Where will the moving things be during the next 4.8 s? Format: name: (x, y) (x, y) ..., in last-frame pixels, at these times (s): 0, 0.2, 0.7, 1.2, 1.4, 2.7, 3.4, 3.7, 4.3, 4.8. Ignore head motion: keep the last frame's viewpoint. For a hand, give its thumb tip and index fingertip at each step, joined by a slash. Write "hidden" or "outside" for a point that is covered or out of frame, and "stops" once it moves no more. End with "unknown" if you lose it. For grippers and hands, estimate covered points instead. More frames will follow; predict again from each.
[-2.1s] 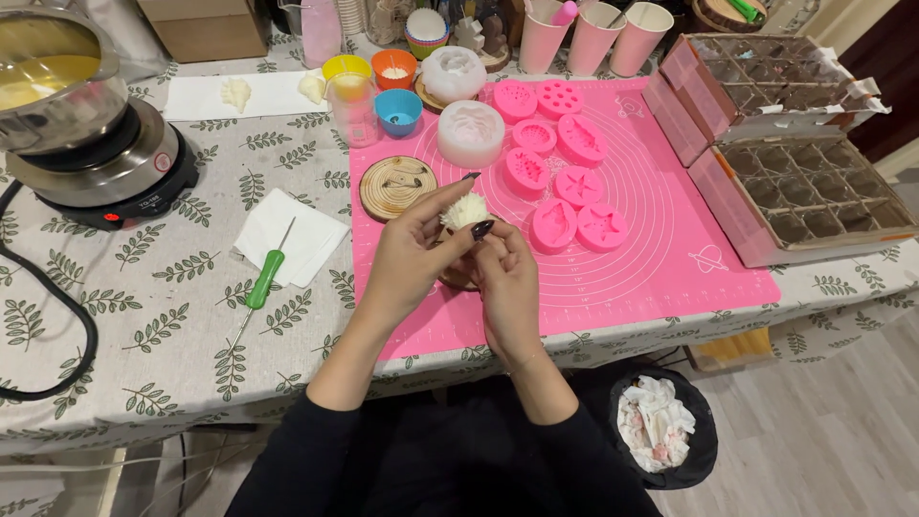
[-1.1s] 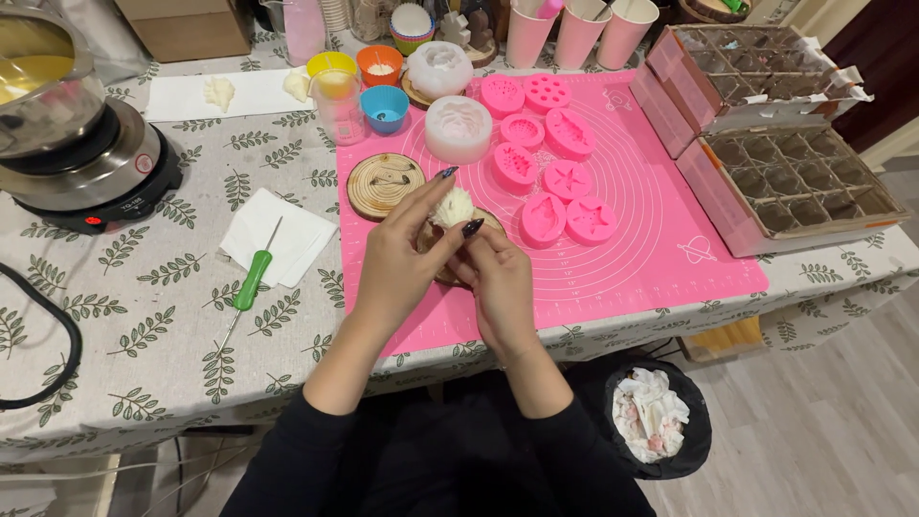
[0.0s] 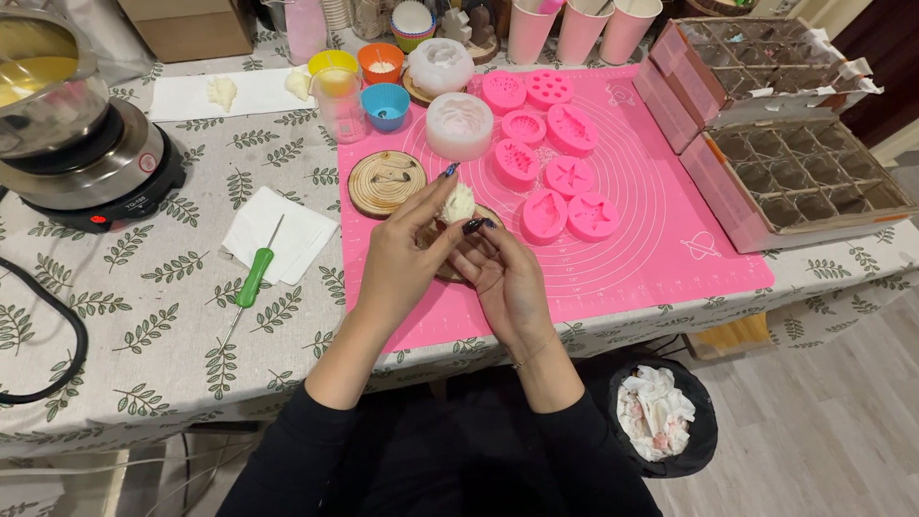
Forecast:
cream wax shell candle with wick: (458, 204) (459, 203) (464, 205) (466, 205) (468, 206) (456, 202) (456, 207) (452, 209) (452, 230) (451, 233)
left hand: (463, 227)/(452, 177) (463, 227)/(453, 178) (464, 229)/(459, 177) (464, 228)/(462, 176) (467, 231)/(464, 181) (435, 203)/(430, 175) (435, 205)/(435, 183) (431, 204)/(428, 185) (432, 213)/(430, 194) (432, 208)/(439, 200)
right hand: (494, 229)/(472, 215) (495, 227)/(473, 219) (494, 228)/(472, 221) (493, 224)/(472, 217) (487, 223)/(467, 213) (477, 209)/(457, 210) (472, 212)/(456, 215) (474, 213)/(470, 204) (466, 211)/(460, 191) (463, 213)/(465, 201)

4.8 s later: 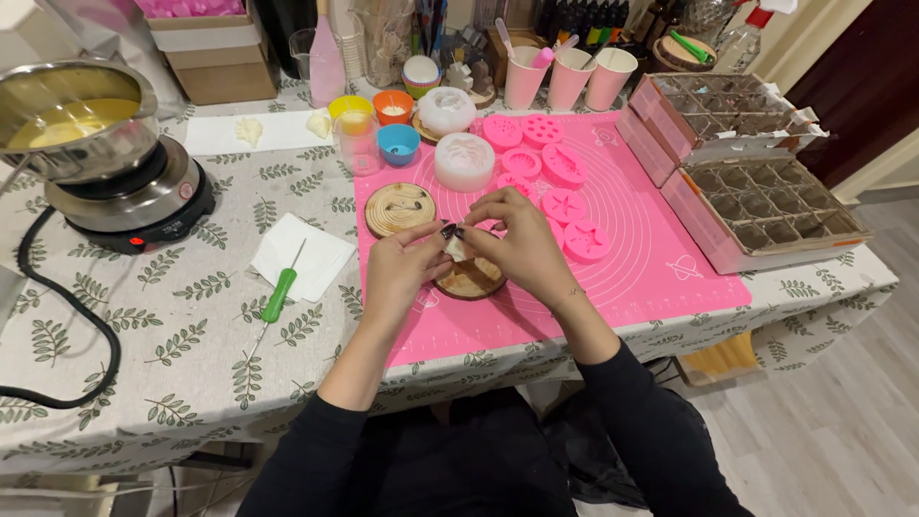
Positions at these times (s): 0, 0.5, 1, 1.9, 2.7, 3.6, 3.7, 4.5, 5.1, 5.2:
cream wax shell candle with wick: (458, 248) (464, 194) (404, 112) (290, 126) stops
cream wax conch shell: (319, 125) (319, 125) (319, 125) (319, 125) hidden (286, 86) (267, 58) (390, 158) (486, 237) (486, 236)
green-handled needle tool: (279, 294) (279, 294) (279, 294) (279, 294) (279, 294) (279, 294) (279, 294) (279, 294) (279, 294) (301, 282)
left hand: (439, 231)/(444, 225) (408, 202)/(402, 183) (309, 144)/(286, 131) (312, 136)/(300, 128) (288, 146)/(289, 134) (283, 154)/(285, 141) (283, 153)/(290, 144) (392, 165)/(377, 151) (318, 310)/(275, 264) (313, 311)/(273, 266)
right hand: (467, 233)/(468, 224) (476, 173)/(479, 166) (402, 77)/(406, 71) (276, 88)/(273, 87) (305, 113)/(313, 98) (275, 73)/(274, 75) (272, 37)/(256, 43) (492, 248)/(485, 223) (513, 236)/(513, 229) (509, 237)/(507, 229)

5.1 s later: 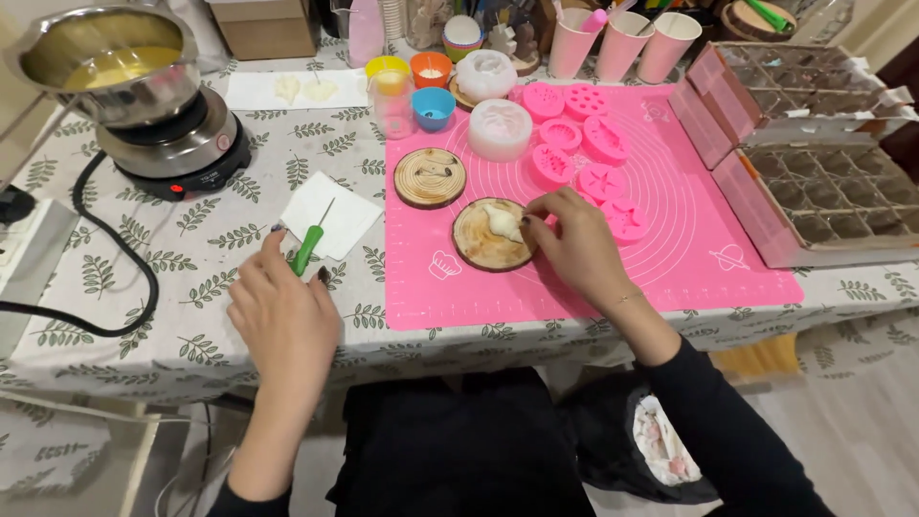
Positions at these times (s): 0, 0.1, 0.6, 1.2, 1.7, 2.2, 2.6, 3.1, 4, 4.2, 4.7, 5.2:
green-handled needle tool: (306, 250) (307, 252) (312, 258) (410, 246) (441, 251) (439, 250) (441, 247) (457, 258) (556, 164) (534, 174) (531, 173) (538, 171)
left hand: (318, 283)/(275, 233) (313, 283)/(274, 235) (311, 276)/(279, 240) (399, 275)/(371, 235) (430, 273)/(406, 236) (429, 272)/(403, 235) (431, 273)/(408, 238) (460, 270)/(434, 225) (504, 245)/(482, 178) (503, 244)/(480, 176) stops
right hand: (529, 223)/(530, 215) (525, 224)/(524, 214) (515, 229)/(507, 216) (503, 212)/(491, 202) (535, 214)/(530, 208) (530, 229)/(507, 214) (539, 237)/(537, 205) (473, 264)/(467, 231) (543, 165)/(530, 185) (519, 176)/(514, 195) (514, 175)/(512, 190) (522, 173)/(516, 184)

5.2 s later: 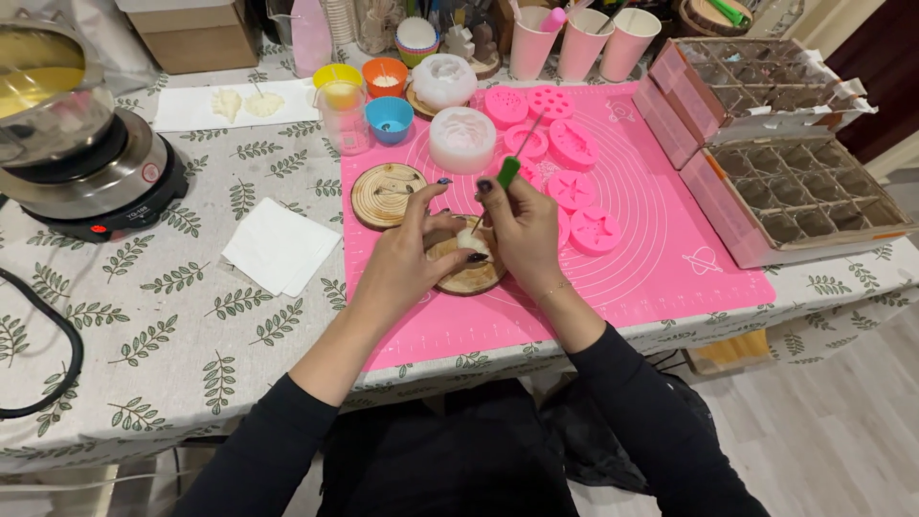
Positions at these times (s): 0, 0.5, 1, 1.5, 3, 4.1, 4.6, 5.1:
cream wax conch shell: (472, 241) (471, 242) (468, 241) (467, 242) (465, 240) (472, 245) (472, 245) (456, 231)
green-handled needle tool: (504, 177) (523, 166) (502, 177) (494, 182) (488, 185) (514, 172) (518, 174) (504, 115)
left hand: (470, 253)/(443, 188) (472, 256)/(448, 191) (469, 256)/(447, 193) (469, 257)/(448, 194) (467, 254)/(451, 198) (471, 257)/(451, 199) (470, 256)/(450, 199) (401, 196)/(375, 139)
right hand: (486, 184)/(481, 195) (506, 171)/(492, 193) (483, 184)/(482, 197) (473, 189)/(476, 202) (469, 194)/(475, 211) (496, 177)/(485, 199) (499, 178)/(487, 198) (500, 107)/(473, 135)

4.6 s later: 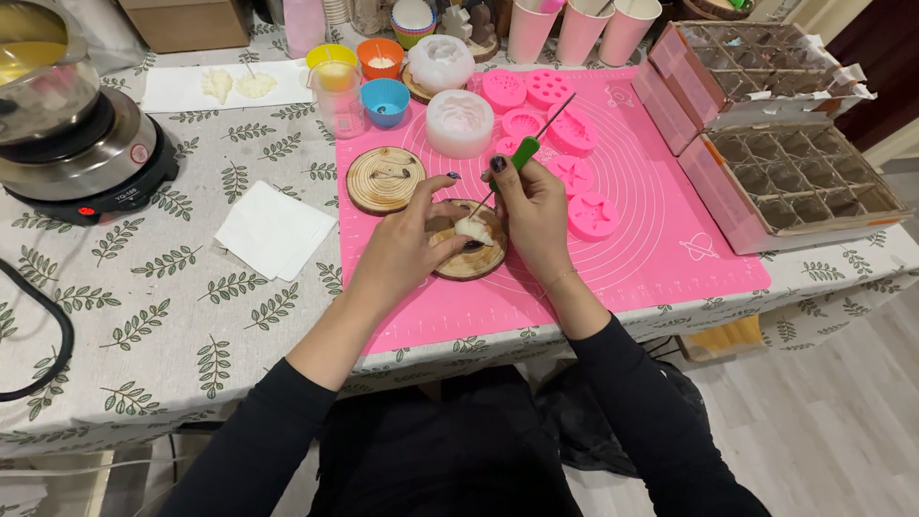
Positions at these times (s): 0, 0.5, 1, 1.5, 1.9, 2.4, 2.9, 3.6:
cream wax conch shell: (472, 230) (456, 215) (456, 215) (456, 215) (456, 215) (456, 215) (456, 215) hidden
green-handled needle tool: (520, 157) (507, 94) outside outside outside outside outside (332, 143)
white folded paper tissue: (274, 230) (274, 230) (274, 230) (274, 230) (274, 230) (274, 230) (274, 230) (295, 204)
left hand: (470, 240)/(451, 182) (401, 177)/(374, 117) outside outside outside outside outside (237, 172)/(284, 160)
right hand: (500, 161)/(488, 182) (503, 86)/(475, 116) outside outside outside outside outside (332, 118)/(319, 152)

